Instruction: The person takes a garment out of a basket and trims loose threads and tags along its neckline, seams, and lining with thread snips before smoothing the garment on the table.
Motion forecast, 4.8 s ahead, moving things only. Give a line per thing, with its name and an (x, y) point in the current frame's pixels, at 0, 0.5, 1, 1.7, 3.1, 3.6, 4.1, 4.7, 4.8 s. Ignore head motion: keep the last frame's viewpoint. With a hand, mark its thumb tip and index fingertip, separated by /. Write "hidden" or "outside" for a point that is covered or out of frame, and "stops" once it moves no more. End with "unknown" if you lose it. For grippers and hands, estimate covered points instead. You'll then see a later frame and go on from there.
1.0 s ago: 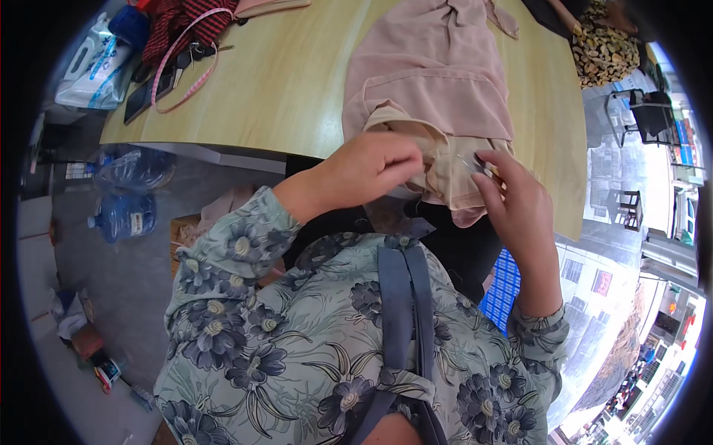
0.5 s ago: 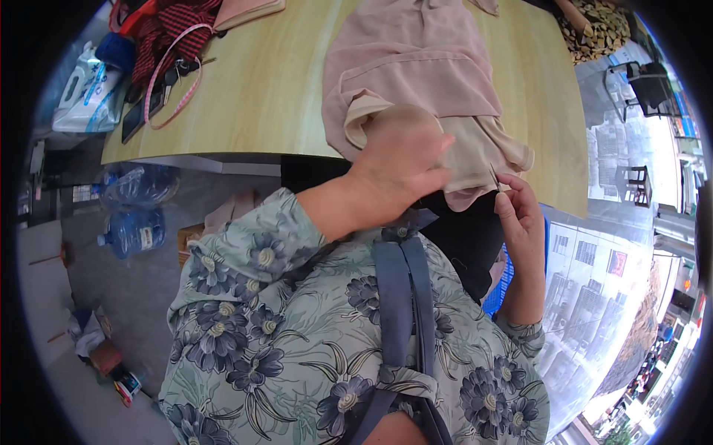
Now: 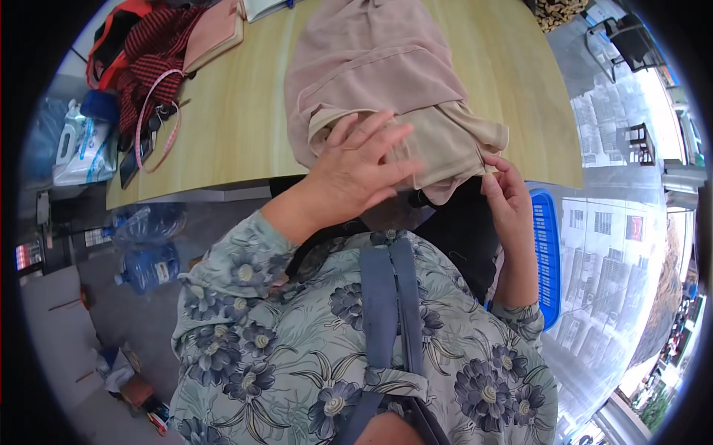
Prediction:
pink dress with beige lining: (384, 87) (392, 85) (363, 78) (370, 82) (380, 93) (383, 89) (389, 88) (399, 88) (393, 83)
yellow-handled thread snips: (483, 162) (496, 170) (491, 171) (473, 157) (536, 126) (544, 114) (557, 106) (553, 94) (552, 99)
left hand: (390, 168)/(402, 155) (396, 178)/(414, 156) (163, 72)/(161, 68) (358, 132)/(360, 132) outside outside (380, 421)/(437, 422) (356, 182)/(388, 150) (355, 180)/(385, 154)
right hand: (484, 177)/(484, 158) (495, 177)/(496, 160) (491, 184)/(491, 167) (473, 162)/(476, 153) (523, 127)/(526, 131) (535, 112)/(539, 114) (551, 102)/(555, 103) stops

